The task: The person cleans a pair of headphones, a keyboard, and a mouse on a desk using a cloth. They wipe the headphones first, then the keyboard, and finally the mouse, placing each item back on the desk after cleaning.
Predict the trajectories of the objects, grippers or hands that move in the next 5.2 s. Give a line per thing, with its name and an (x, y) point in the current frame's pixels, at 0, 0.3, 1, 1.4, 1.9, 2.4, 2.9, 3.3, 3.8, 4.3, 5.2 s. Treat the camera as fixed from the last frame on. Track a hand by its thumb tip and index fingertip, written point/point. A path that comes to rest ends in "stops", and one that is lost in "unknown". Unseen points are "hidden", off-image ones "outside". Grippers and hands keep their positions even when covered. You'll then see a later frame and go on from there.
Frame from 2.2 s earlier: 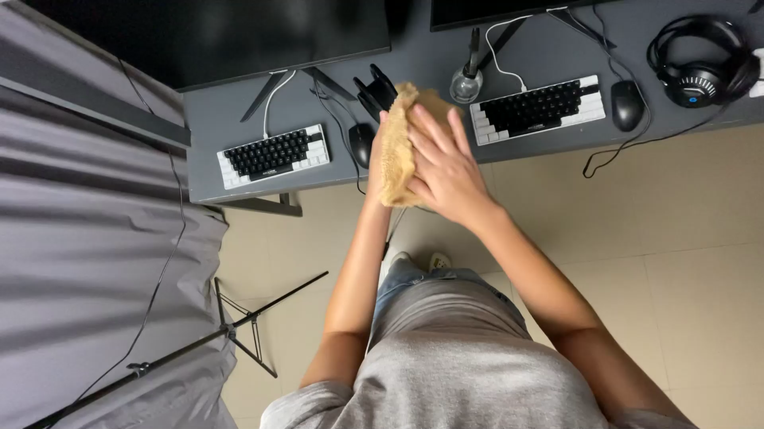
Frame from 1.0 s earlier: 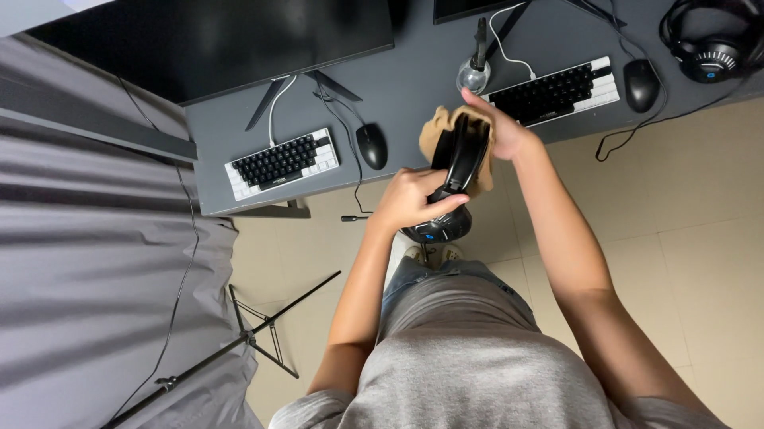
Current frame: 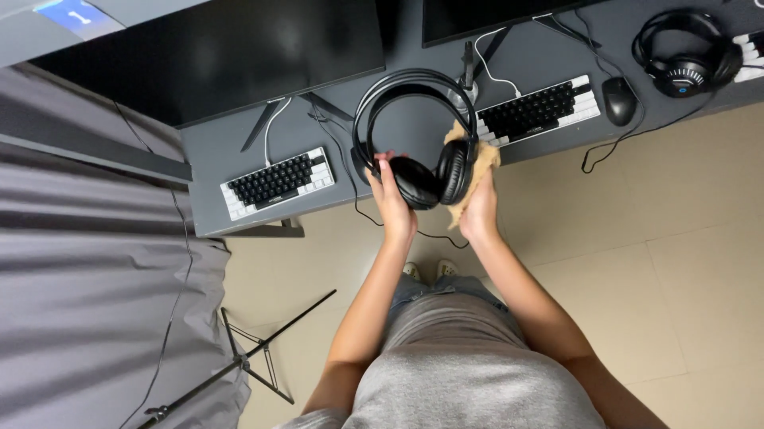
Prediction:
black headphones with microphone: (418, 149) (408, 129) (452, 140) (447, 130) (429, 127) (441, 123) (434, 138) (461, 132) (454, 162) (452, 175) (437, 180)
tan cleaning cloth: (475, 169) (461, 170) (455, 179) (449, 183) (440, 180) (451, 171) (493, 145) (445, 172) (454, 162) (471, 146) (465, 172)
left hand: (382, 162)/(385, 156) (377, 150)/(378, 141) (407, 170)/(394, 153) (392, 150)/(382, 133) (373, 142)/(382, 134) (395, 145)/(388, 134) (421, 163)/(403, 153) (441, 179)/(413, 151) (444, 193)/(431, 165) (449, 200)/(438, 183) (444, 194)/(426, 171)
right hand: (488, 158)/(468, 143) (480, 195)/(457, 180) (416, 173)/(402, 184) (430, 203)/(423, 187) (425, 205)/(417, 200) (440, 190)/(422, 168) (502, 154)/(501, 129) (442, 189)/(445, 179) (428, 202)/(449, 192) (476, 151)/(471, 146) (458, 170)/(459, 154)

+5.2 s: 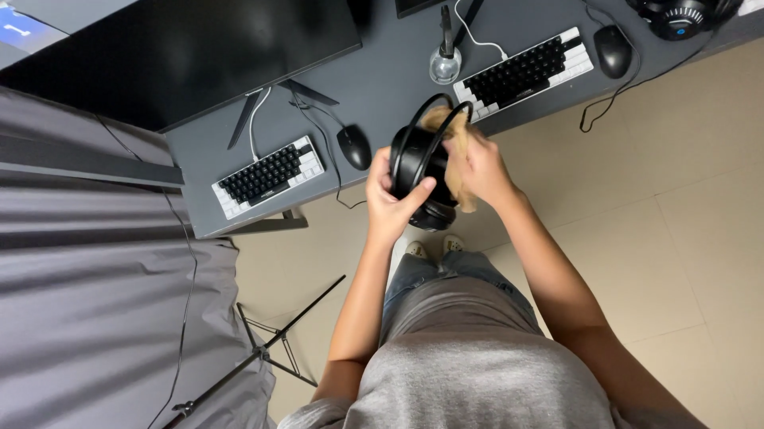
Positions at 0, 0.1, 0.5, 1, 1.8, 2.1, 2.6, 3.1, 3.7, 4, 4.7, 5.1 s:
black headphones with microphone: (425, 164) (436, 168) (445, 208) (436, 158) (460, 108) (461, 126) (430, 114) (411, 114) (408, 161) (396, 159) (372, 168) (411, 155)
tan cleaning cloth: (454, 153) (463, 154) (431, 152) (493, 121) (433, 172) (426, 185) (424, 164) (414, 173) (398, 220) (402, 223) (444, 189) (460, 199)
left hand: (431, 180)/(411, 157) (437, 202)/(428, 172) (414, 183)/(428, 154) (395, 151)/(404, 141) (408, 140)/(402, 128) (409, 137)/(404, 129) (384, 137)/(383, 133) (362, 137)/(378, 131) (369, 176)/(366, 170) (369, 179)/(365, 178) (356, 182)/(361, 184) (390, 163)/(414, 171)
right hand: (446, 152)/(447, 134) (459, 139)/(457, 138) (442, 156)/(443, 145) (507, 108)/(504, 105) (421, 124)/(413, 117) (424, 144)/(423, 133) (417, 178)/(415, 153) (410, 189)/(404, 189) (400, 196)/(389, 197) (393, 206)/(393, 203) (447, 157)/(447, 160) (457, 167)/(455, 171)

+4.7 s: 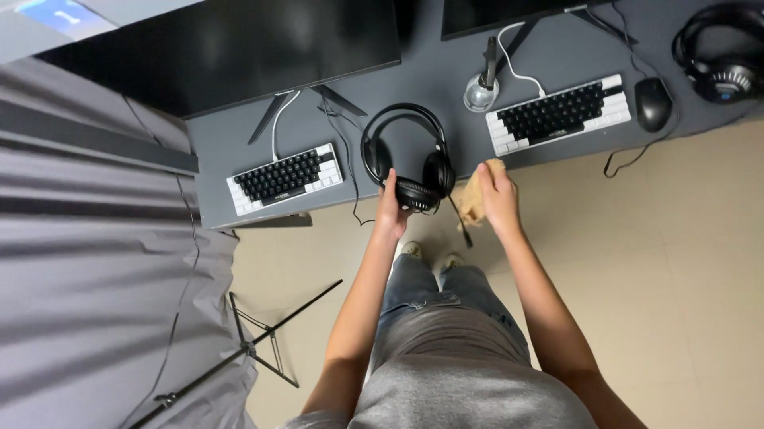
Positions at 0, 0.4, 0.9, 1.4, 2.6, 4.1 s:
black headphones with microphone: (408, 161) (452, 155) (468, 152) (464, 147) (350, 63) (350, 63)
tan cleaning cloth: (477, 194) (488, 206) (507, 193) (498, 204) (535, 196) (467, 116)
left hand: (390, 172)/(392, 174) (425, 159)/(446, 171) (438, 154)/(461, 168) (440, 152)/(446, 158) (529, 194)/(519, 188) (449, 43)/(434, 9)
right hand: (488, 164)/(485, 166) (493, 174)/(488, 178) (503, 176)/(500, 178) (510, 186)/(507, 182) (550, 190)/(548, 185) (499, 100)/(481, 98)

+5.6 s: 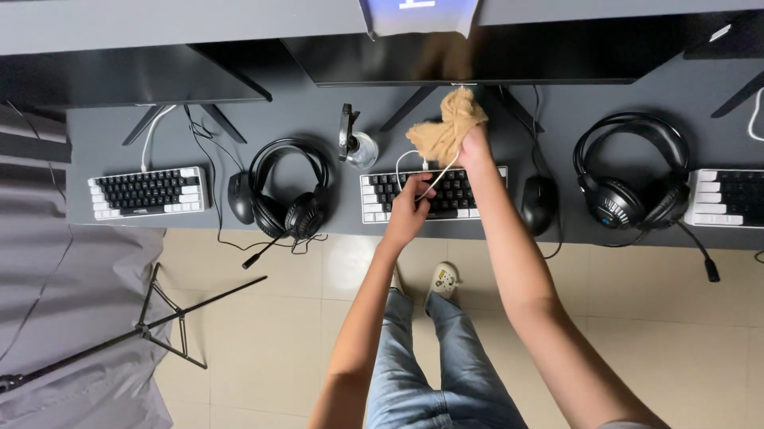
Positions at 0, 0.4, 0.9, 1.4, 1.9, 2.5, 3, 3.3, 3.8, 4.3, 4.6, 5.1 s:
tan cleaning cloth: (446, 126) (449, 181) (440, 185) (445, 157) (443, 152) (444, 142) (446, 137) (448, 141) (455, 168) (452, 189) (431, 176) (441, 205)
black and white keyboard: (434, 194) (434, 194) (434, 194) (434, 194) (434, 194) (434, 194) (434, 194) (438, 178) (426, 193) (431, 213) (446, 214) (448, 217)
left hand: (425, 200)/(430, 176) (427, 170)/(428, 159) (442, 112)/(450, 112) (442, 132)/(434, 121) (442, 105)/(443, 97) (430, 84)/(433, 77) (391, 166)/(391, 158) (386, 177)/(374, 172) (384, 179)/(382, 173) (426, 197)/(412, 180) (397, 186)/(415, 177) (392, 176)/(411, 158)
right hand: (463, 102)/(456, 98) (451, 165)/(440, 157) (428, 177)/(424, 165) (425, 150)/(427, 137) (422, 153)/(426, 134) (437, 149)/(430, 147) (444, 149)/(441, 137) (443, 157)/(447, 146) (436, 167)/(439, 154) (430, 189)/(437, 167) (412, 204)/(435, 171) (418, 242)/(421, 220)

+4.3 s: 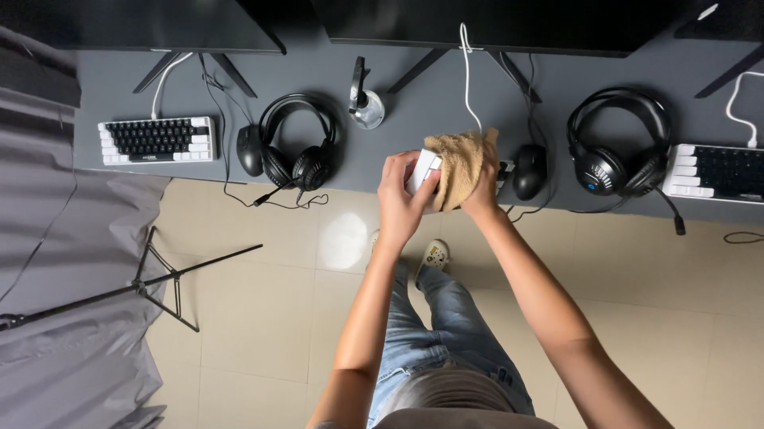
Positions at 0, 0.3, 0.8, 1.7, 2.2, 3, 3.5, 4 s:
tan cleaning cloth: (460, 167) (440, 153) (448, 183) (444, 162) (463, 162) (458, 178) (491, 150) (485, 148)
black and white keyboard: (460, 174) (467, 175) (467, 175) (469, 173) (475, 164) (477, 158) (466, 167) (460, 160)
left hand: (436, 173)/(422, 155) (408, 161)/(424, 153) (403, 151)/(422, 134) (391, 167)/(415, 152) (423, 181)/(419, 166) (420, 182)/(423, 170) (404, 185)/(410, 178) (398, 178)/(401, 172)
right hand: (437, 167)/(445, 145) (420, 181)/(444, 148) (424, 220)/(427, 198) (407, 179)/(415, 165) (428, 185)/(428, 177) (421, 190)/(430, 171) (466, 139)/(474, 128) (463, 136)/(465, 133)

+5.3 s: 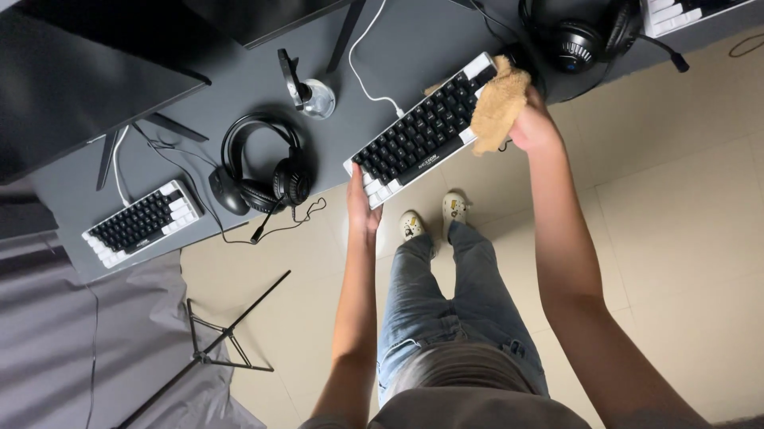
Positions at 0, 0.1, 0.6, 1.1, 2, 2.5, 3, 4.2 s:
tan cleaning cloth: (499, 105) (508, 100) (489, 135) (439, 126) (476, 107) (469, 142) (483, 189) (543, 124)
black and white keyboard: (426, 129) (436, 114) (458, 113) (443, 131) (437, 136) (433, 141) (460, 135) (405, 124)
left hand: (353, 166)/(368, 160) (362, 154)/(374, 152) (447, 121)/(437, 79) (416, 124)/(419, 104) (398, 125)/(402, 108) (429, 118)/(422, 96) (520, 169)/(482, 69) (481, 66)/(463, 44)
right hand: (505, 84)/(498, 75) (511, 82)/(514, 73) (462, 143)/(474, 133) (430, 136)/(435, 109) (464, 115)/(469, 99) (432, 168)/(456, 133) (470, 167)/(483, 153) (560, 112)/(546, 97)

